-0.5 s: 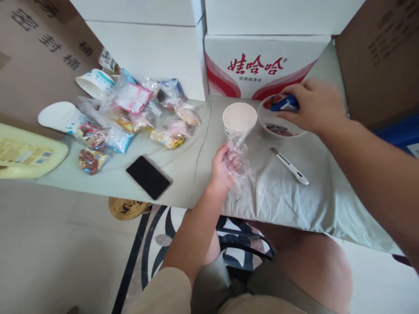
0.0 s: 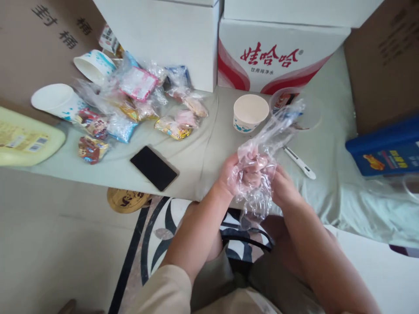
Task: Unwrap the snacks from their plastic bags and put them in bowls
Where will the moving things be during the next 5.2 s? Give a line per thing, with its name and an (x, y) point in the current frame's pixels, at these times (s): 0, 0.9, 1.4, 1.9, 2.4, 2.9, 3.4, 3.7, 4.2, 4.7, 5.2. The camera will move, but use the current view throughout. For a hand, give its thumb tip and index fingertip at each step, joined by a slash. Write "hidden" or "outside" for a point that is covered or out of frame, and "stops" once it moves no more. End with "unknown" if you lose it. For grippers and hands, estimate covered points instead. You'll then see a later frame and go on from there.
clear plastic bag: (259, 166) (270, 166) (263, 165) (259, 166) (265, 174) (265, 176) (264, 178) (259, 180) (266, 190) (266, 184) (276, 166)
left hand: (249, 144)/(246, 159) (241, 133)/(239, 140) (242, 147)/(232, 136) (236, 150)/(232, 141) (241, 150)/(226, 154) (244, 148)/(228, 146) (245, 150)/(232, 148) (250, 156)/(240, 150) (268, 174)/(257, 166) (269, 147)/(259, 143) (281, 158)/(274, 157)
right hand: (267, 165)/(261, 158) (306, 159)/(309, 150) (304, 161)/(303, 151) (301, 164)/(297, 162) (307, 163)/(304, 165) (304, 163)/(304, 162) (304, 166)/(297, 171) (286, 176)/(283, 179) (302, 164)/(301, 158) (270, 186)/(272, 189) (292, 160)/(287, 158)

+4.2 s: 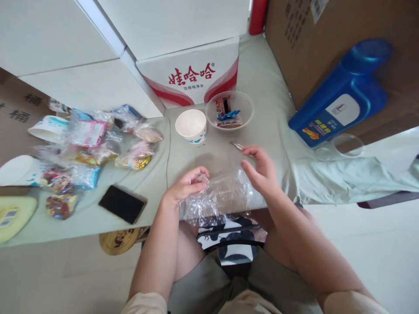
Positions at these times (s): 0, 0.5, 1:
clear plastic bag: (216, 197) (214, 191) (221, 171)
left hand: (210, 183)/(206, 176) (201, 160)/(202, 154) (215, 165)/(221, 162)
right hand: (239, 163)/(239, 157) (217, 192)/(223, 193) (229, 162)/(230, 160)

